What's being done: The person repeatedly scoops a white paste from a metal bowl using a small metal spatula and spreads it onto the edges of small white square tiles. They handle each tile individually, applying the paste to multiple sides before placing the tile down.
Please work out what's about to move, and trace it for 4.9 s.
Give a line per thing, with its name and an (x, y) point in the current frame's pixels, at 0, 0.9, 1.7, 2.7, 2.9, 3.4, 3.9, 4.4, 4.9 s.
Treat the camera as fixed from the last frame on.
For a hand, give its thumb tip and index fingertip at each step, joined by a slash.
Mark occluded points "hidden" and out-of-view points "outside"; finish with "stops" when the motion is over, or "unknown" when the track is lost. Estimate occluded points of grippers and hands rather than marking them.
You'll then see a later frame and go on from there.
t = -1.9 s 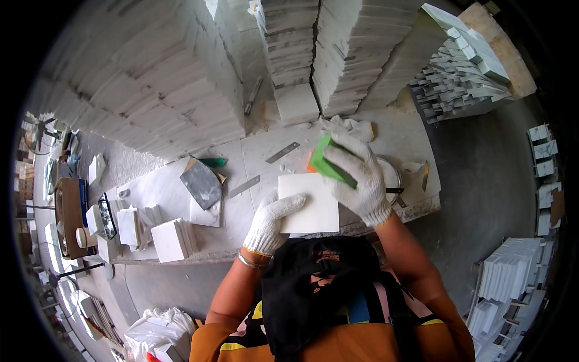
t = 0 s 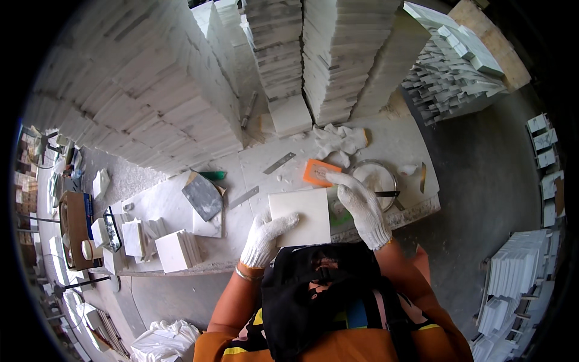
white square tile: (300, 218) (299, 215) (311, 223) (313, 229) (312, 227) (304, 210) (322, 216) (326, 217) (331, 218)
left hand: (294, 217)/(297, 205) (291, 216)/(295, 200) (306, 225)/(308, 210) (305, 225)/(311, 210) (305, 224)/(311, 206) (294, 212)/(298, 197) (281, 198)/(313, 194) (288, 199)/(317, 196) (289, 197)/(319, 196)
right hand: (338, 191)/(330, 178) (347, 221)/(348, 187) (341, 180)/(337, 161) (351, 203)/(328, 200) (343, 209)/(329, 197) (347, 232)/(340, 216) (343, 218)/(335, 215) (348, 219)/(340, 212) (355, 219)/(345, 210)

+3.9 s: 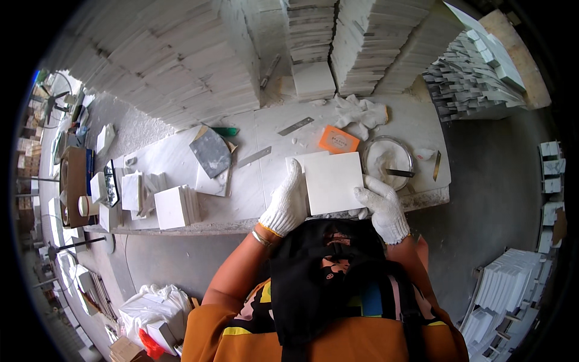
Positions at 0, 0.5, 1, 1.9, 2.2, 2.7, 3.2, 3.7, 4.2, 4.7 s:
white square tile: (335, 184) (338, 185) (344, 187) (332, 177) (334, 175) (335, 171) (344, 181) (336, 173) (336, 176) (321, 172)
left hand: (294, 158)/(327, 160) (302, 160)/(332, 163) (303, 158)/(333, 164) (318, 174)/(325, 164) (321, 173)/(327, 164) (322, 172)/(329, 163) (328, 178)/(338, 173) (321, 175)/(329, 170) (319, 175)/(332, 172) (311, 181)/(315, 166)
right hand: (357, 187)/(347, 185) (362, 189)/(353, 182) (369, 190)/(359, 181) (366, 211)/(362, 186) (368, 199)/(363, 181) (356, 201)/(350, 184) (373, 180)/(364, 174) (354, 214)/(350, 193) (354, 212)/(356, 191) (352, 196)/(359, 176)

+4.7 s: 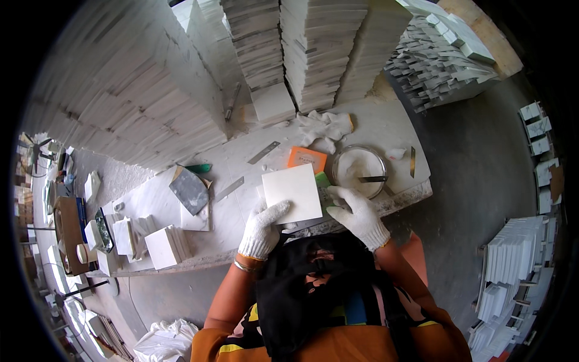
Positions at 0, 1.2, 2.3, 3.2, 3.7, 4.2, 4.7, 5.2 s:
white square tile: (292, 195) (284, 200) (281, 199) (289, 200) (291, 197) (281, 195) (281, 196) (290, 202)
green sanding block: (323, 184) (319, 186) (299, 212) (301, 193) (306, 159) (296, 198) (293, 216) (301, 167)
left hand: (284, 206)/(287, 189) (276, 209)/(280, 196) (271, 203)/(276, 192) (277, 205)/(283, 195) (280, 199)/(283, 187) (271, 202)/(276, 189) (270, 199)/(276, 187) (279, 204)/(283, 192)
right hand: (328, 212)/(332, 191) (322, 194)/(324, 165) (302, 229)/(292, 204) (308, 213)/(297, 186) (311, 185)/(306, 151) (303, 221)/(293, 191) (304, 233)/(287, 211) (306, 187)/(302, 158)

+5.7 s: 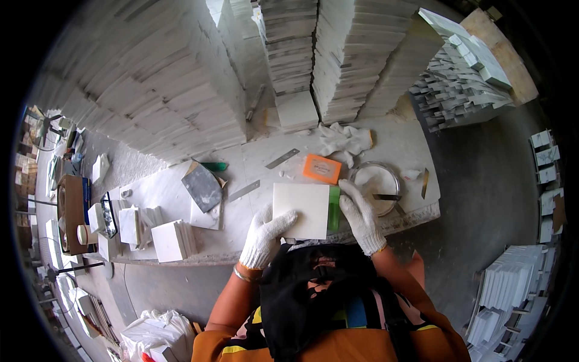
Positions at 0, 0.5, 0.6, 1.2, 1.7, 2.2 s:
white square tile: (300, 211) (303, 207) (299, 204) (312, 208) (320, 209) (319, 213)
green sanding block: (336, 207) (326, 196) stops
left hand: (292, 214)/(293, 204) (295, 214)/(297, 203) (291, 211)/(294, 201) (302, 215)/(304, 201) (276, 192)/(311, 198) (287, 200)/(308, 202)
right hand: (341, 202)/(343, 184) (322, 216)/(317, 199) (322, 231)/(321, 209) (337, 208)/(329, 201) (345, 207)/(336, 202) (345, 215)/(336, 205)

